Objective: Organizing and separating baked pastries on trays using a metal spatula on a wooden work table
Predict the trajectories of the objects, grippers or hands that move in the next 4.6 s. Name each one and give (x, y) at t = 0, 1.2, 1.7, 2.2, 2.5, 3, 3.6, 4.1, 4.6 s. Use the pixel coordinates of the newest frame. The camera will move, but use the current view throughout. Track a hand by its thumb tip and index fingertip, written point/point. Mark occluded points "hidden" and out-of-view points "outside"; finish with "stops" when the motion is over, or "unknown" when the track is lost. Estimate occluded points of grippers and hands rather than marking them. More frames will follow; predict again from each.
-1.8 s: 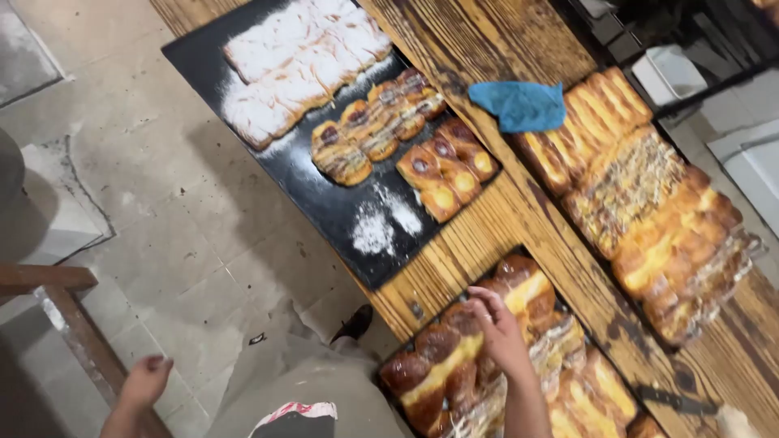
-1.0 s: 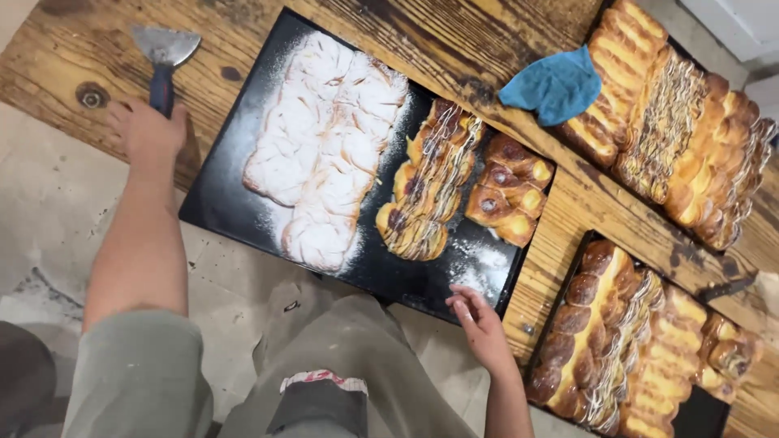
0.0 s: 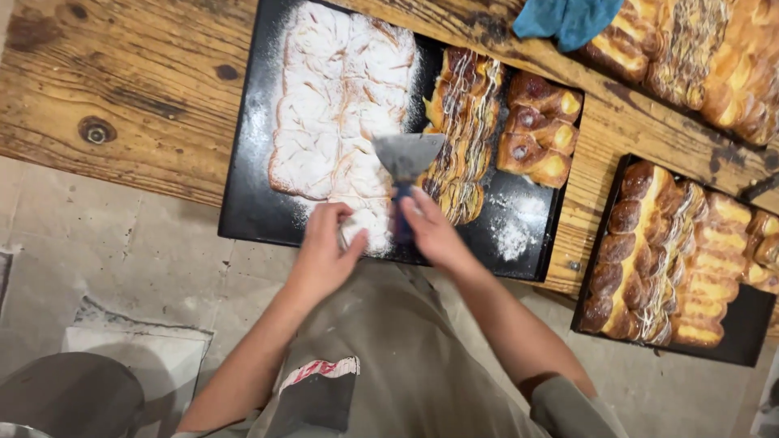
metal spatula with blue handle: (405, 174) (403, 208) (399, 212) (400, 213) (399, 213) (395, 213) (414, 212) (349, 173) (345, 172)
sugar-dusted square pastry: (302, 163) (302, 163) (301, 160) (306, 163) (310, 163) (304, 158) (300, 157) (289, 153) (271, 145)
sugar-dusted square pastry: (309, 101) (309, 101) (309, 101) (309, 101) (309, 101) (309, 101) (306, 99) (301, 95) (294, 93)
left hand: (366, 237)/(351, 213) (320, 216)/(308, 210) (286, 184)/(297, 195) (250, 152)/(299, 144) (280, 146)/(307, 136) (270, 151)/(294, 138) (266, 147)/(291, 135) (259, 135)/(282, 125) (246, 123)/(266, 112)
right hand: (389, 200)/(390, 193) (408, 205)/(398, 207) (406, 207)/(397, 208) (406, 209)/(396, 208) (405, 210)/(397, 208) (402, 209)/(394, 207) (433, 223)/(430, 221) (365, 184)/(365, 187) (362, 187)/(363, 187)

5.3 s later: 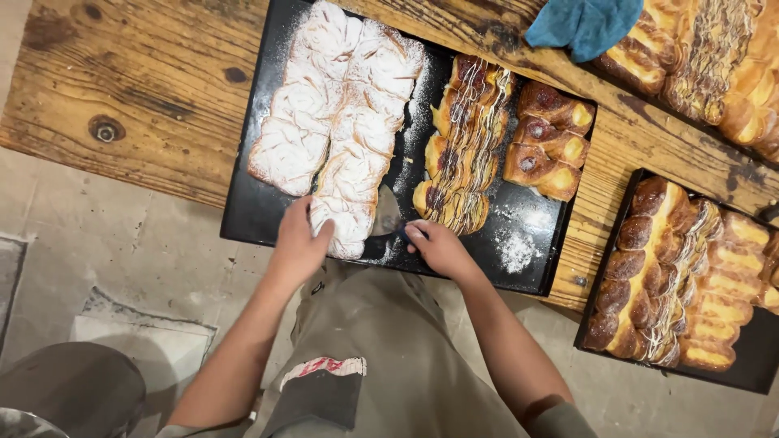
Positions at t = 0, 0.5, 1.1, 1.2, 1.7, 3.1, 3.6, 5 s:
metal spatula with blue handle: (391, 219) (411, 213) (428, 162) (402, 149) (377, 130) (394, 207) (328, 199) (428, 265)
sugar-dusted square pastry: (343, 227) (371, 235) (378, 238) (379, 239) (400, 241) (356, 281) (350, 283) (419, 259)
sugar-dusted square pastry: (353, 176) (368, 178) (366, 181) (366, 186) (372, 186) (348, 207) (351, 199) (351, 199)
left hand: (333, 224)/(312, 198) (340, 187)/(344, 181) (347, 180)/(354, 176) (345, 183)/(353, 177) (364, 206)/(362, 191) (311, 207)/(323, 207) (323, 236)/(316, 231) (386, 261)/(368, 231)
right hand: (408, 231)/(402, 229) (426, 222)/(419, 220) (444, 187)/(441, 177) (423, 170)/(417, 164) (397, 145)/(400, 135) (407, 243)/(408, 217) (353, 218)/(351, 196) (434, 266)/(424, 255)

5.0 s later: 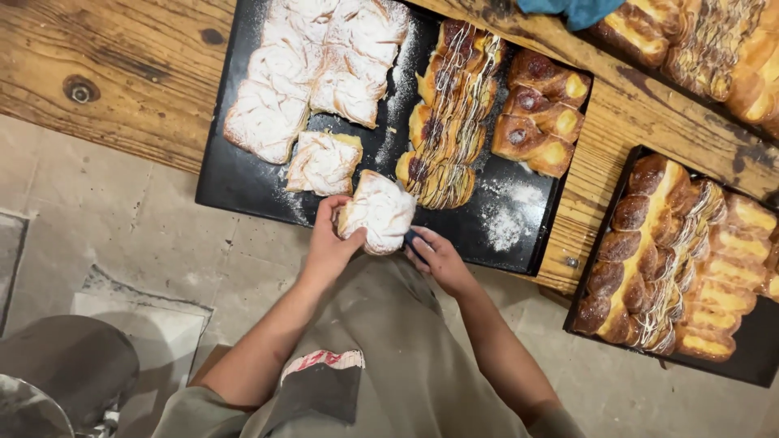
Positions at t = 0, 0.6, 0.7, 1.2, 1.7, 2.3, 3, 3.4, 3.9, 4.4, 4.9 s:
metal spatula with blue handle: (410, 238) (422, 235) (426, 237) (441, 244) (460, 266) (575, 331) (730, 418) (769, 416) outside outside outside
sugar-dusted square pastry: (380, 213) (392, 204) (396, 204) (417, 210) (439, 232) (566, 293) (754, 388) outside outside outside outside
sugar-dusted square pastry: (324, 163) (325, 168) (325, 166) (338, 166) (346, 167) (449, 249) (723, 336) outside outside outside (770, 327)
left hand: (364, 231)/(347, 200) (307, 194)/(283, 190) (313, 190)/(284, 180) (321, 168)/(314, 170) (325, 168)/(334, 153) (464, 246)/(469, 212) (721, 329)/(717, 310) outside/(760, 309) outside/(764, 317) outside outside/(760, 316)
right hand: (415, 240)/(407, 229) (428, 237)/(419, 223) (433, 238)/(423, 222) (448, 247)/(439, 231) (467, 274)/(456, 257) (584, 344)/(568, 319) (739, 423)/(729, 411) (775, 418)/(766, 410) outside outside outside

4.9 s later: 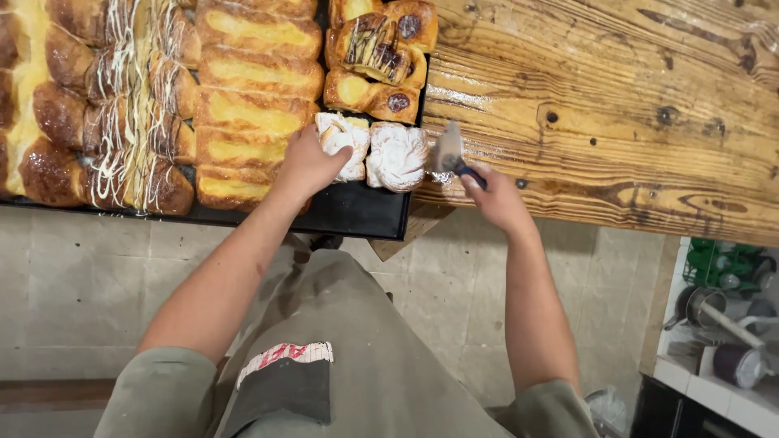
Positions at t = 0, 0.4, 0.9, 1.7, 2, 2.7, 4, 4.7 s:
metal spatula with blue handle: (450, 156) (458, 165) (438, 197) (300, 206) (34, 254) outside outside outside
left hand: (352, 150)/(318, 130) (355, 157)/(317, 125) (327, 171)/(331, 139) (140, 260)/(136, 244) outside outside outside outside
right hand: (459, 179)/(461, 169) (465, 190)/(470, 182) (444, 224)/(451, 211) (320, 235)/(322, 222) (67, 275)/(75, 275) outside outside outside

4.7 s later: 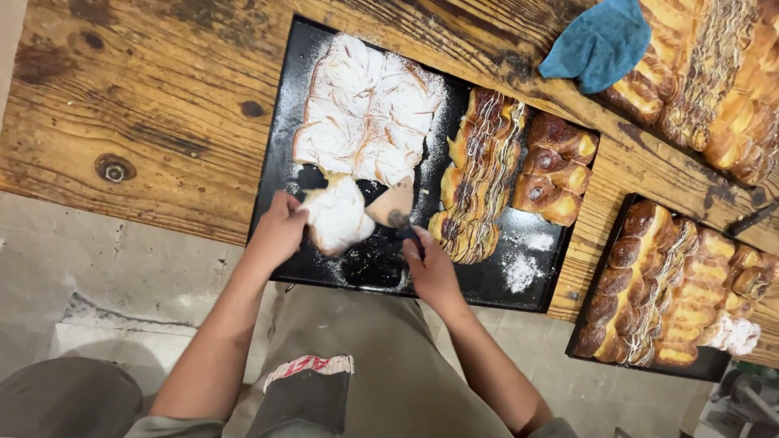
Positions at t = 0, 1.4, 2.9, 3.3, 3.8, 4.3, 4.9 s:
metal spatula with blue handle: (394, 212) (380, 102) (356, 95) (453, 185) (408, 122) (381, 108) (376, 105)
sugar-dusted square pastry: (337, 215) (355, 233) stops
sugar-dusted square pastry: (327, 140) (333, 143) (281, 161) (302, 150) stops
sugar-dusted square pastry: (389, 155) (389, 155) (389, 155) (389, 155) (389, 158) (392, 161) (405, 175)
left hand: (309, 213)/(301, 212) (314, 107)/(334, 116) (242, 157)/(265, 139) (296, 129)/(285, 122) (395, 162)/(353, 135) (394, 146)/(375, 142) (388, 175)/(380, 166)
right hand: (402, 244)/(408, 228) (394, 147)/(399, 122) (374, 135)/(377, 113) (460, 213)/(463, 203) (420, 162)/(426, 144) (408, 139)/(407, 114) (406, 132)/(405, 109)

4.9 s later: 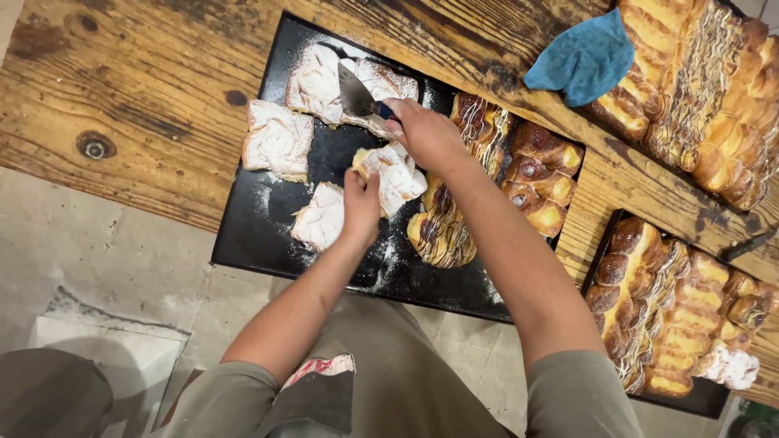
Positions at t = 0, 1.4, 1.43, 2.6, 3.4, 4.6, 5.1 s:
metal spatula with blue handle: (359, 99) (415, 231) (415, 231) (433, 256) (565, 389) outside (754, 422)
sugar-dusted square pastry: (278, 139) (278, 139) (278, 139) (298, 161) (529, 316) (706, 397) (723, 404)
sugar-dusted square pastry: (392, 178) (377, 205) (378, 204) (407, 218) (570, 361) (731, 423) (735, 409)
left hand: (372, 174)/(366, 165) (308, 151)/(314, 152) (298, 149)/(292, 143) (282, 138)/(280, 132) (540, 312)/(547, 294) (721, 384)/(698, 367) (730, 397)/(711, 382)
right hand: (387, 126)/(388, 106) (422, 232)/(409, 219) (423, 232)/(410, 219) (440, 254)/(431, 241) (574, 394)/(559, 373) outside (762, 425)/(747, 415)

